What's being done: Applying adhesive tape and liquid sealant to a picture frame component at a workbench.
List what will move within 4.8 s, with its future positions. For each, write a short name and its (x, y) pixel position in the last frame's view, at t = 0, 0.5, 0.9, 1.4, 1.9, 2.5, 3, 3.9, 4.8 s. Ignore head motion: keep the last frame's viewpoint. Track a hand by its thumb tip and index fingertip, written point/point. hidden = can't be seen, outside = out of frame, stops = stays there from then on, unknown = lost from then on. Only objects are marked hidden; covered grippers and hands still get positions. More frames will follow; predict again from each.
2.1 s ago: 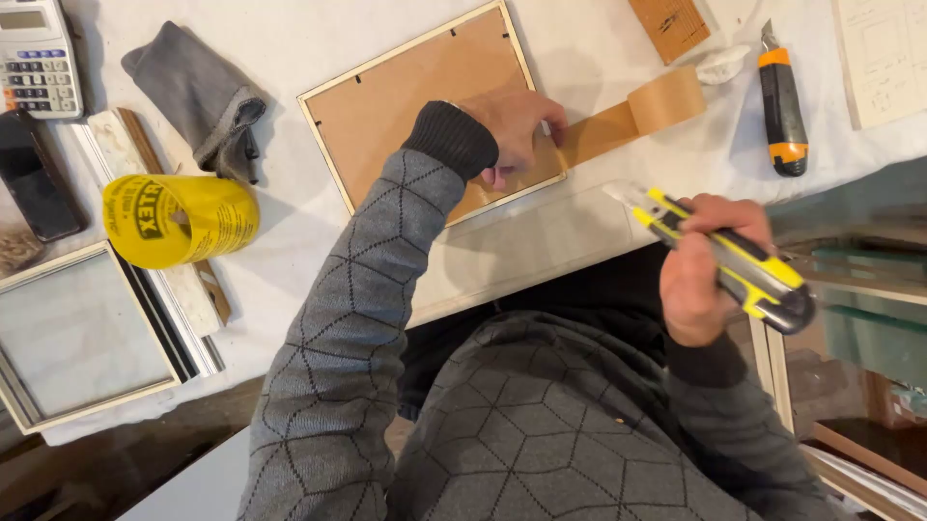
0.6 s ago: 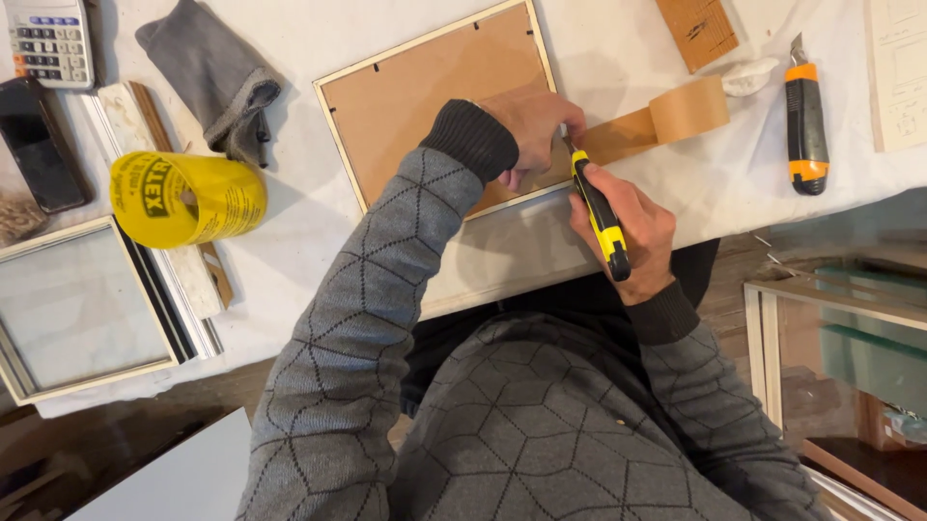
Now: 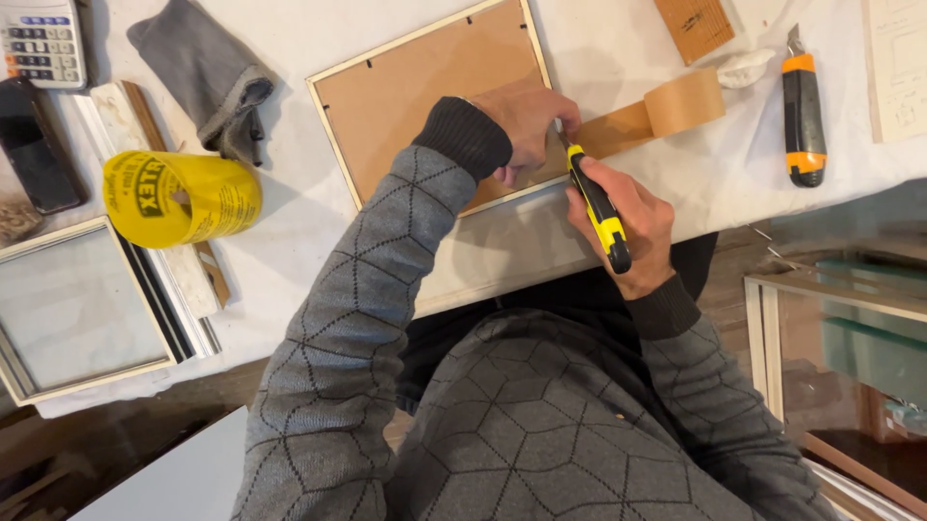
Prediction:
yellow and black utility knife: (595, 205) (605, 224) (615, 246) (748, 163) (693, 147) (714, 139) stops
strip of brown paper tape: hidden hidden hidden hidden hidden hidden hidden (590, 235) (567, 197)
left hand: (523, 154)/(567, 141) (522, 154)/(567, 140) (519, 153)/(566, 140) (539, 171)/(559, 136) (544, 162)/(558, 143) (539, 157)/(564, 137) (567, 164)/(582, 149) (642, 172)/(650, 159) (559, 192)/(552, 169)
right hand: (572, 195)/(588, 163) (580, 215)/(597, 182) (588, 234)/(605, 203) (745, 165)/(757, 157) (667, 186)/(682, 153) (581, 171)/(584, 140) (589, 184)/(601, 137) (668, 167)/(676, 165) (591, 180)/(590, 168)

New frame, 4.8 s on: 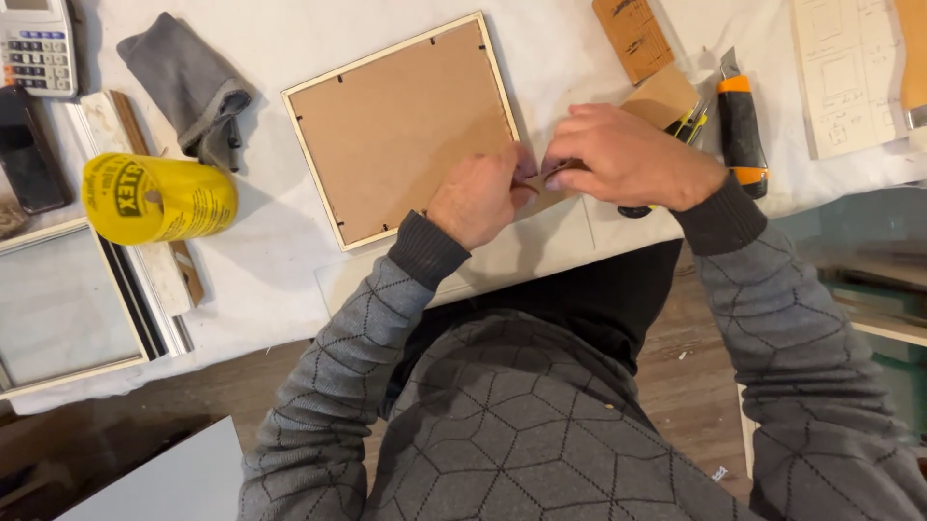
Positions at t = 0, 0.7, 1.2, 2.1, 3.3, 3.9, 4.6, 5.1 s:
roll of brown paper tape: (663, 97) (663, 97) (649, 115) (479, 189) (476, 189) (481, 186) (535, 165) (580, 154)
strip of brown paper tape: (536, 200) (443, 195) (363, 137) hidden hidden hidden hidden hidden
left hand: (529, 196)/(522, 174) (474, 125)/(473, 121) (331, 53)/(286, 18) (344, 226)/(314, 214) (334, 247)/(304, 236) (331, 247)/(309, 235) (339, 242)/(324, 237) (345, 235)/(333, 233)
right hand: (556, 183)/(556, 172) (563, 162)/(563, 122) (631, 171)/(674, 78) (508, 196)/(517, 144) (497, 199)/(509, 156) (500, 198)/(509, 154) (541, 176)/(557, 133) (582, 165)/(601, 121)

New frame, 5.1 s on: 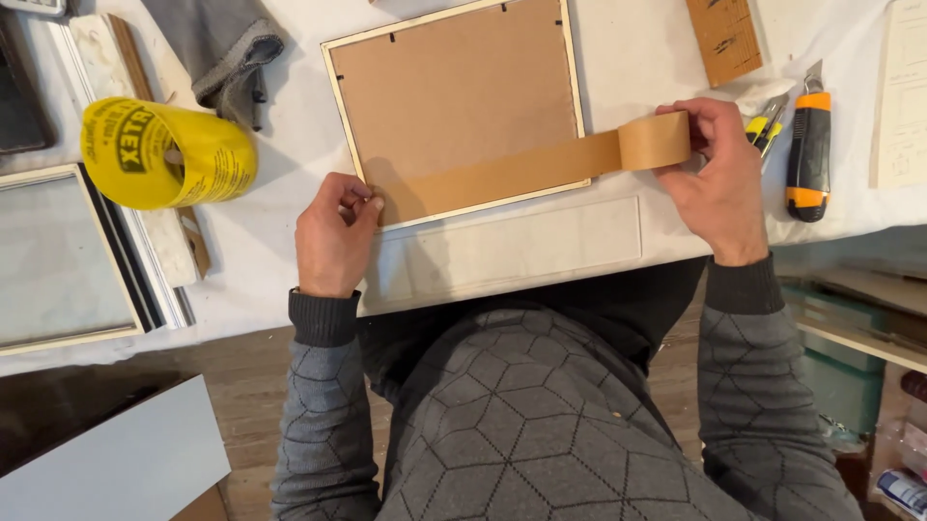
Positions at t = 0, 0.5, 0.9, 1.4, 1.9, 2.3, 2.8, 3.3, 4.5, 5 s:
yellow and black utility knife: (762, 133) (762, 133) (762, 133) (762, 133) (743, 167) (812, 183) (871, 161) (763, 162) stops
left hand: (375, 201)/(362, 198) (378, 202)/(365, 199) (377, 203)/(364, 199) (567, 158)/(584, 141) (559, 156)/(588, 145) (557, 153)/(594, 154) (559, 154)/(596, 153) (550, 156)/(593, 152) (541, 166)/(580, 150) (546, 162)/(574, 143)
right hand: (651, 154)/(683, 107) (669, 178)/(727, 86) (541, 243)/(532, 195) (545, 241)/(529, 198) (724, 200)/(785, 166) (820, 198)/(840, 160) (878, 207)/(872, 137) (806, 166)/(827, 122) (580, 163)/(592, 165) (578, 145)/(587, 152)

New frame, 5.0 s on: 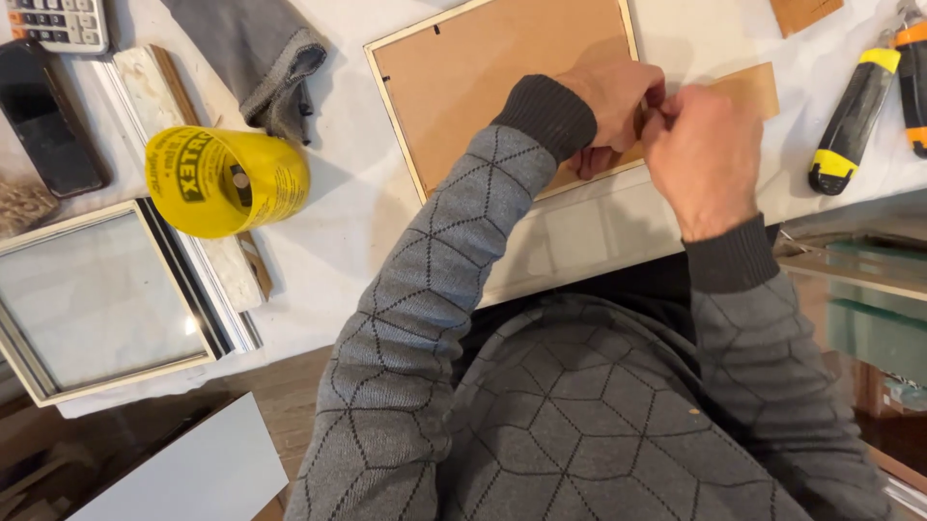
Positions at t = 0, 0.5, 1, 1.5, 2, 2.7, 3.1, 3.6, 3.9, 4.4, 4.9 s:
roll of brown paper tape: (743, 93) (743, 93) (743, 93) (743, 93) (749, 96) (806, 53) stops
left hand: (622, 136)/(651, 112) (622, 133)/(655, 109) (627, 134)/(653, 109) (622, 133)/(659, 102) (638, 161)/(659, 112) (699, 194)/(722, 154) (742, 175)/(744, 153) (755, 178)/(760, 157) (761, 175)/(757, 166) (773, 144)/(759, 147) (761, 121)/(749, 134)
right hand: (656, 114)/(665, 120) (660, 133)/(674, 135) (655, 118)/(670, 126) (660, 122)/(678, 135) (778, 124)/(778, 58) (817, 97)/(869, 33) (775, 182)/(812, 145) (788, 173)/(807, 162) (781, 176)/(815, 161) (799, 151)/(824, 139) (791, 133)/(799, 126)

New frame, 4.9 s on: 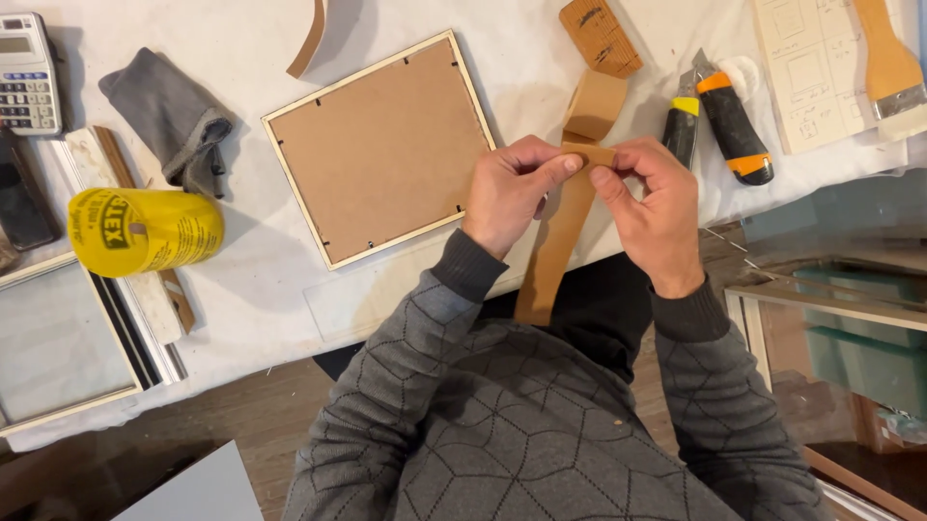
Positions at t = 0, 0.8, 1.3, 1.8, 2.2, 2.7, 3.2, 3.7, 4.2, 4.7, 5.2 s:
yellow and black utility knife: (679, 133) (679, 133) (679, 133) (679, 133) (679, 133) (679, 133) (679, 133) (679, 133) (679, 133) (685, 144) (727, 175)
left hand: (574, 160)/(574, 170) (578, 156)/(576, 159) (578, 157)/(571, 161) (566, 150)/(566, 150) (573, 155)/(569, 159) (584, 167)/(576, 167) (570, 162)/(568, 160) (574, 182)/(580, 169) (520, 162)/(522, 136) (533, 174)/(535, 164) (514, 166)/(524, 160)
right hand: (591, 168)/(601, 162) (589, 171)/(609, 175) (590, 169)/(601, 170) (586, 172)/(604, 176) (595, 156)/(601, 155) (600, 161)/(606, 152) (642, 159)/(640, 143) (594, 188)/(597, 177) (620, 181)/(622, 175) (661, 174)/(713, 143) (760, 178)/(718, 165)

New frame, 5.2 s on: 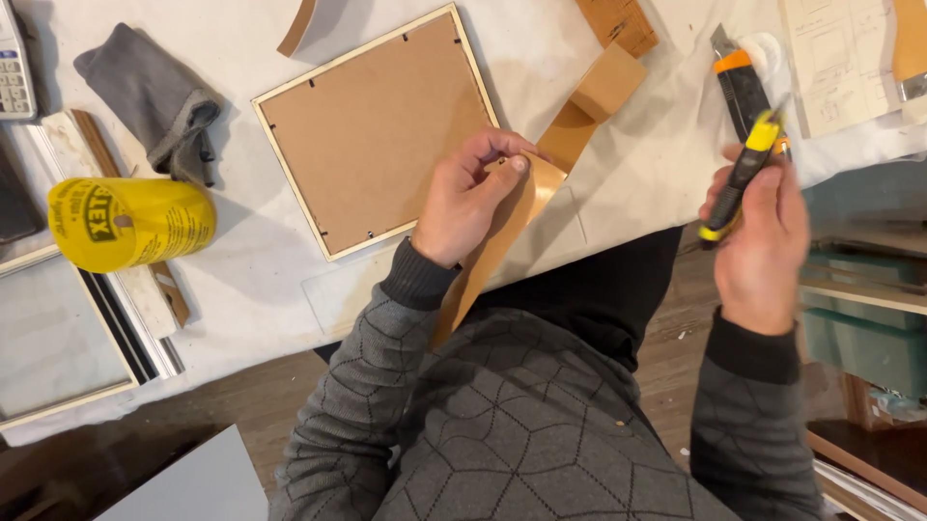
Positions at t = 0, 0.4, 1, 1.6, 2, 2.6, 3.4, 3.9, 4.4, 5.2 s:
yellow and black utility knife: (742, 174) (655, 263) (663, 278) (633, 259) (653, 250) (665, 241) (657, 233) stops
left hand: (519, 165)/(530, 158) (529, 181)/(539, 174) (528, 186)/(537, 178) (545, 188)/(553, 178) (572, 204)/(574, 185) (572, 204)/(565, 192) (576, 205)/(569, 196) (573, 207)/(568, 197) stops
right hand: (777, 179)/(732, 163) (673, 248)/(646, 236) (690, 243)/(644, 258) (599, 274)/(614, 251) (618, 261)/(639, 243) (630, 255)/(634, 226) stops

